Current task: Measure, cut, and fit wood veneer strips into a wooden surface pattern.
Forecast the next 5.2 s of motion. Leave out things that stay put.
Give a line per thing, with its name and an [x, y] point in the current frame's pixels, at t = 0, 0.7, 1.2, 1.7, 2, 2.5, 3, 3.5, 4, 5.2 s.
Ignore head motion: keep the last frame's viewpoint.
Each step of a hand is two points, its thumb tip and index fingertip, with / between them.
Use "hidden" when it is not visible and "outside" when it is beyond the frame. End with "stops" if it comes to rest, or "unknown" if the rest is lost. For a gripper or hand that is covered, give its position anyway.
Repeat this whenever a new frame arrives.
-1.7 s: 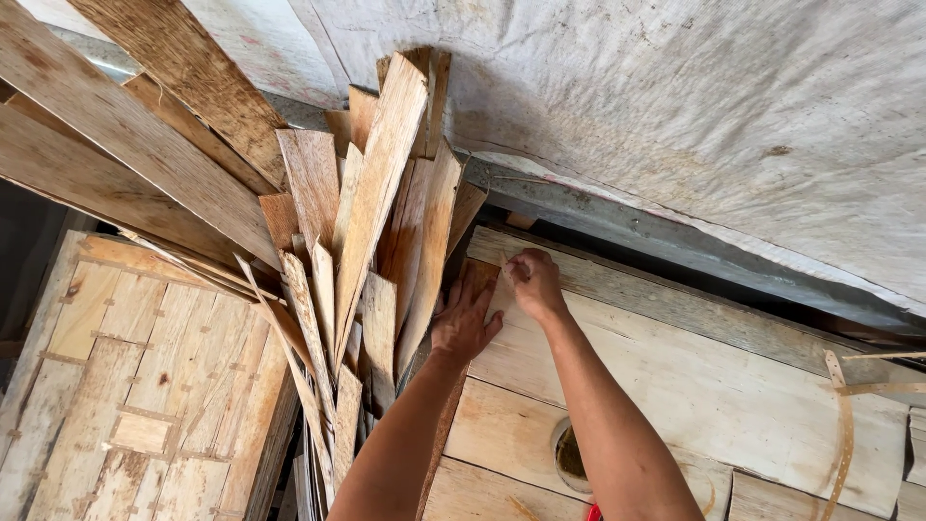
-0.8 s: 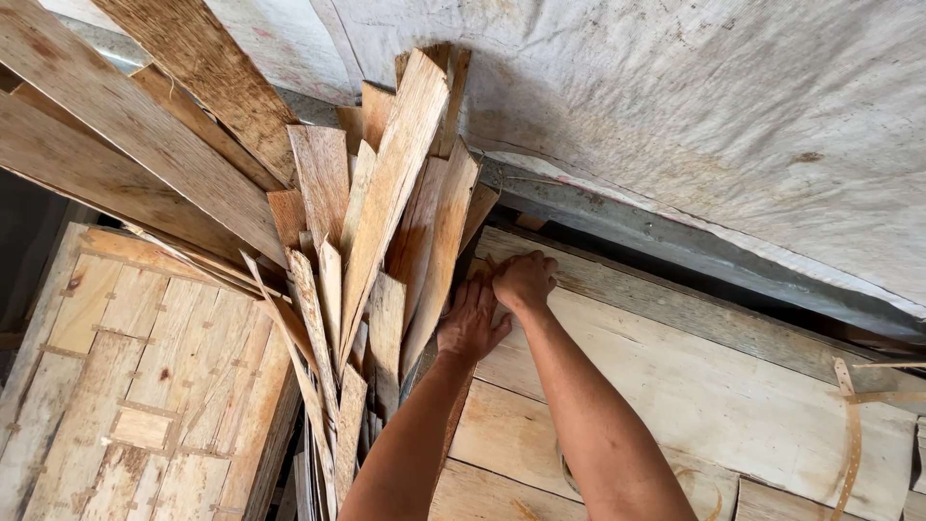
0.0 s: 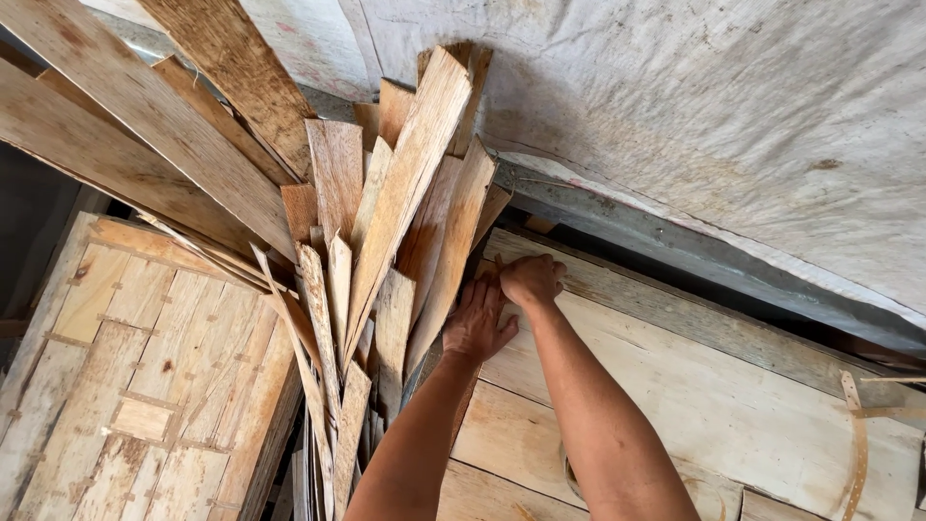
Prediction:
right hand: [493, 255]/[529, 269] [495, 257]/[521, 270] [498, 258]/[516, 272] [490, 247]/[504, 268] [491, 254]/[515, 270] [489, 255]/[519, 267] [494, 255]/[519, 261] [493, 255]/[511, 255] [492, 259]/[513, 252] [512, 299]/[512, 291]

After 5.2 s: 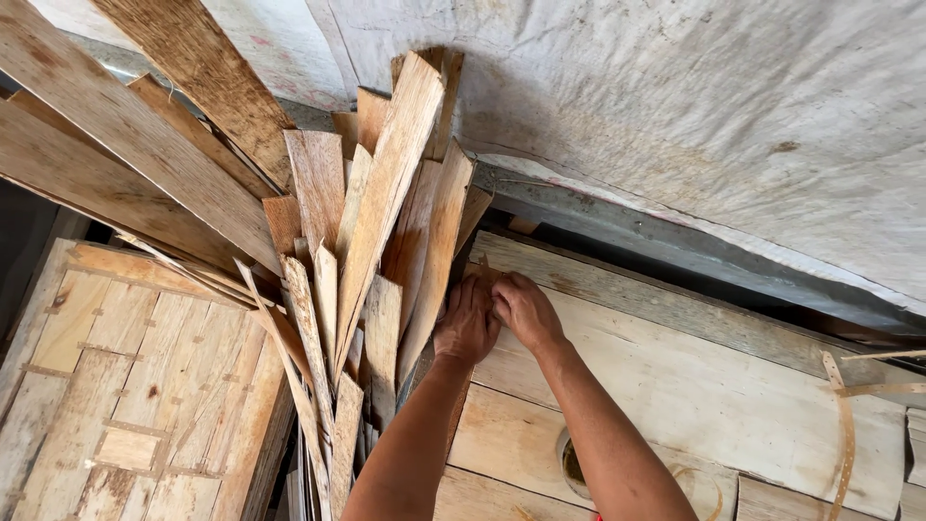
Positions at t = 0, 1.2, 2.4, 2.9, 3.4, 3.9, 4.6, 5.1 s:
short piece of brown paper tape: [486, 272] [494, 279] [496, 275] [502, 277] [504, 262] [501, 260] [525, 277] [533, 324]
left hand: [492, 317]/[480, 282] [493, 309]/[480, 267] [488, 295]/[495, 266] [488, 301]/[490, 268] [480, 300]/[475, 249] [482, 299]/[473, 243] [476, 297]/[470, 260] [505, 330]/[504, 322]
right hand: [498, 303]/[498, 296] [499, 287]/[509, 287] [499, 278]/[501, 276] [507, 278]/[507, 277] [506, 264]/[506, 262] [504, 263]/[501, 261] [536, 267]/[526, 267] [551, 318]/[540, 316]

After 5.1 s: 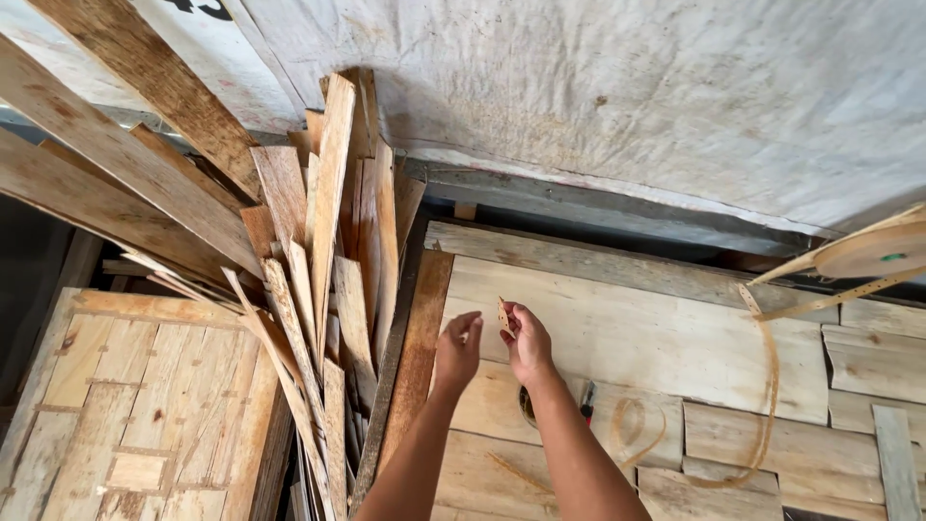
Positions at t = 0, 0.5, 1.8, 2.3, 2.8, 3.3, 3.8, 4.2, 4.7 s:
short piece of brown paper tape: [503, 314] [520, 363] [540, 433] [537, 431] [540, 415] [540, 401] [536, 391] [534, 389] [519, 397]
left hand: [478, 320]/[477, 316] [518, 377]/[524, 381] [529, 446]/[522, 443] [535, 437]/[533, 434] [533, 429]/[526, 430] [530, 421]/[524, 421] [521, 409]/[512, 404] [522, 402]/[509, 404] [519, 418]/[505, 413]
right hand: [519, 307]/[509, 306] [543, 352]/[527, 353] [554, 426]/[555, 414] [542, 447]/[543, 435] [550, 406]/[549, 404] [555, 402]/[565, 390] [528, 394]/[558, 377] [525, 397]/[557, 383] [526, 391]/[552, 382]

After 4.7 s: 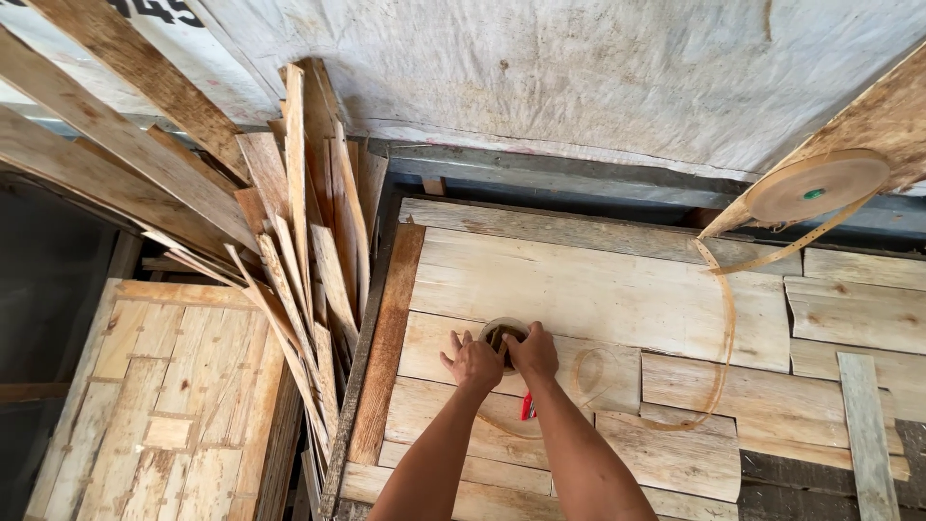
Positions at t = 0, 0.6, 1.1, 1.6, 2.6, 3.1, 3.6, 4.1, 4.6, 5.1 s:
short piece of brown paper tape: [498, 340] [484, 358] [474, 349] [471, 310] [466, 296] [474, 288] [462, 270] [462, 262] [454, 247] [453, 245]
left hand: [496, 357]/[486, 354] [475, 377]/[472, 375] [468, 358]/[467, 365] [452, 347]/[433, 327] [443, 329]/[438, 318] [444, 303]/[443, 278] [444, 306]/[443, 279] [456, 298]/[443, 278] stops
right hand: [503, 334]/[529, 327] [492, 348]/[496, 350] [481, 340]/[485, 338] [483, 309]/[487, 310] [474, 291]/[479, 290] [482, 281]/[487, 281] [469, 263]/[472, 266] [469, 253]/[474, 253] [460, 238]/[464, 240] [460, 233]/[460, 236]

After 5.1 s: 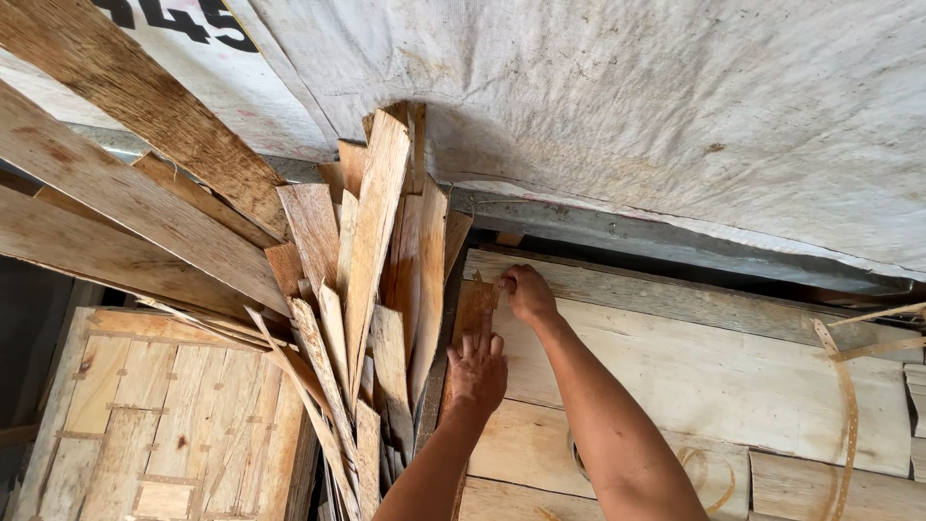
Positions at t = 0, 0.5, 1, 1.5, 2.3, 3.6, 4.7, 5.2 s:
right hand: [506, 280]/[504, 282] [508, 282]/[504, 285] [504, 283]/[504, 286] [505, 285]/[506, 283] [503, 279]/[513, 275] [494, 309]/[513, 290] [499, 302]/[517, 291] [499, 291]/[520, 285]

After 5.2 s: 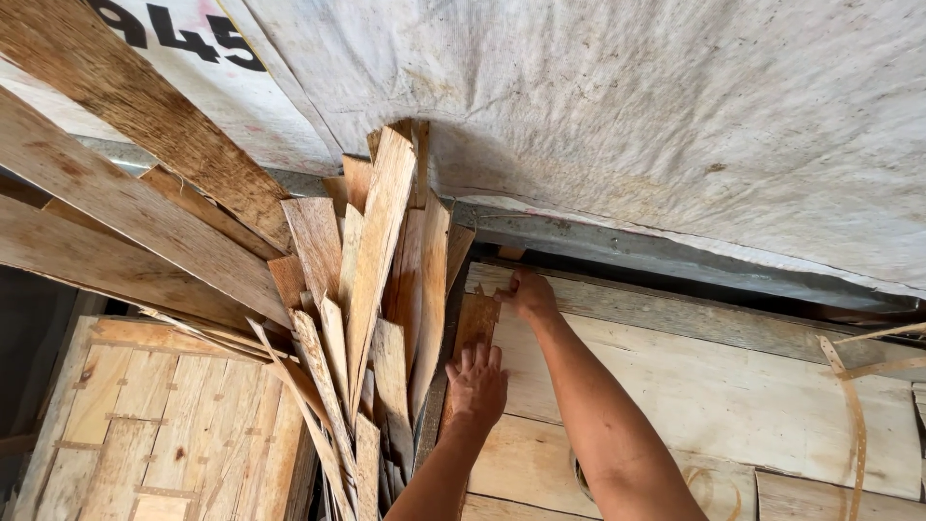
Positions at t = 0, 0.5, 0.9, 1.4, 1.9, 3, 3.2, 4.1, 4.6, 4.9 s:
short piece of brown paper tape: [501, 297] [498, 294] [495, 298] [494, 299] [498, 305] [484, 312] stops
long brown paper tape trailing from roll: [861, 447] [861, 447] [861, 447] [861, 447] [861, 447] [861, 447] [861, 447] [861, 447] [839, 489] [840, 488]
left hand: [504, 373]/[491, 349] [504, 371]/[492, 346] [502, 369]/[488, 345] [503, 370]/[488, 346] [501, 379]/[490, 357] [499, 456]/[488, 413] [510, 491]/[497, 446] outside outside outside
right hand: [494, 299]/[515, 293] [492, 289]/[514, 294] [492, 297]/[504, 297] [488, 331]/[500, 291] [512, 335]/[499, 299] [513, 372]/[510, 343] [518, 445]/[515, 422] outside outside outside

